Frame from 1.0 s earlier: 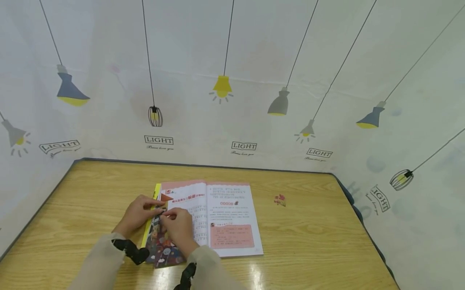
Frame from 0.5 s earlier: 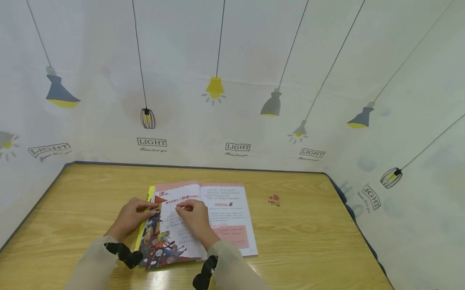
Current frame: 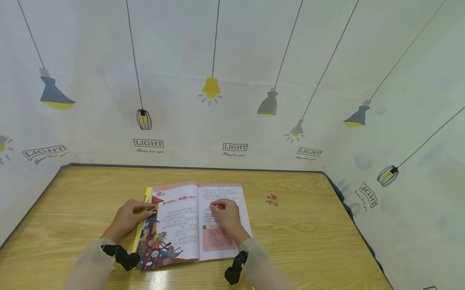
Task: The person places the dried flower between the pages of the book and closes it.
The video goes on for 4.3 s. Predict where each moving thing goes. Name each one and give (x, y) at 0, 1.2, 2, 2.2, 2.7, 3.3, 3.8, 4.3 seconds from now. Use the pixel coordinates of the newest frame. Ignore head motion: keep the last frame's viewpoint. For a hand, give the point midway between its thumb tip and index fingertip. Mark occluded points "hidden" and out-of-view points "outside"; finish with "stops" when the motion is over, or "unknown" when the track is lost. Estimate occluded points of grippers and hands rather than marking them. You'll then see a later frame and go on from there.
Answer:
red dried flower: (272, 199) (272, 199) (271, 199) (271, 198) (270, 198) (269, 198) (268, 197) (259, 197)
right hand: (212, 202) (271, 197) (274, 199) (274, 199) (274, 201) (275, 201) (274, 199) (266, 198)

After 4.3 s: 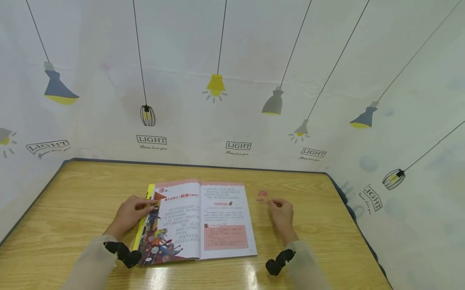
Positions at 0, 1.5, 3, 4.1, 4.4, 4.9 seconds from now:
red dried flower: (262, 197) (230, 205) stops
right hand: (268, 199) (237, 207) (239, 208) (248, 207) stops

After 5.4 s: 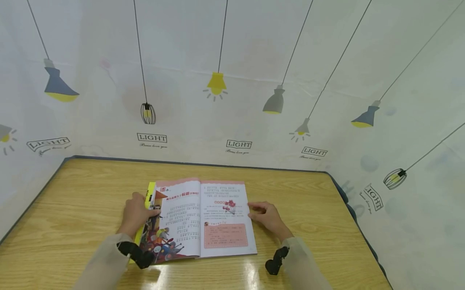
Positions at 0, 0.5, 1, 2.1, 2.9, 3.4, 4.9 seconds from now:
children's book with yellow cover: (199, 219) (199, 219) (199, 219) (200, 217) (202, 216) (203, 214) (212, 215)
left hand: (156, 204) (156, 206) (155, 202) (154, 192) (163, 183) (170, 179) (195, 172)

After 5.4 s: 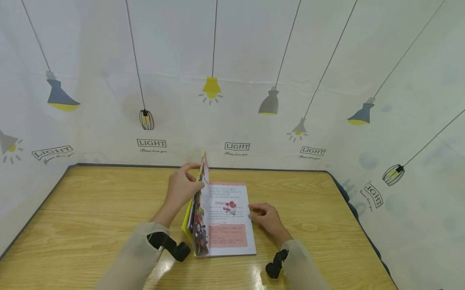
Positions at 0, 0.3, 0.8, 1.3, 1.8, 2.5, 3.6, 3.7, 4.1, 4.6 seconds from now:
children's book with yellow cover: (215, 216) (218, 216) (221, 216) (223, 217) (223, 217) (222, 215) (224, 212) (225, 213) (224, 216) (223, 217)
left hand: (203, 173) (208, 173) (217, 173) (221, 173) (223, 174) (225, 174) (220, 210) (217, 212) (210, 216) unknown
right hand: (249, 207) (249, 207) (249, 207) (247, 200) (234, 171) (224, 157) (244, 172) (245, 174) (247, 183) unknown

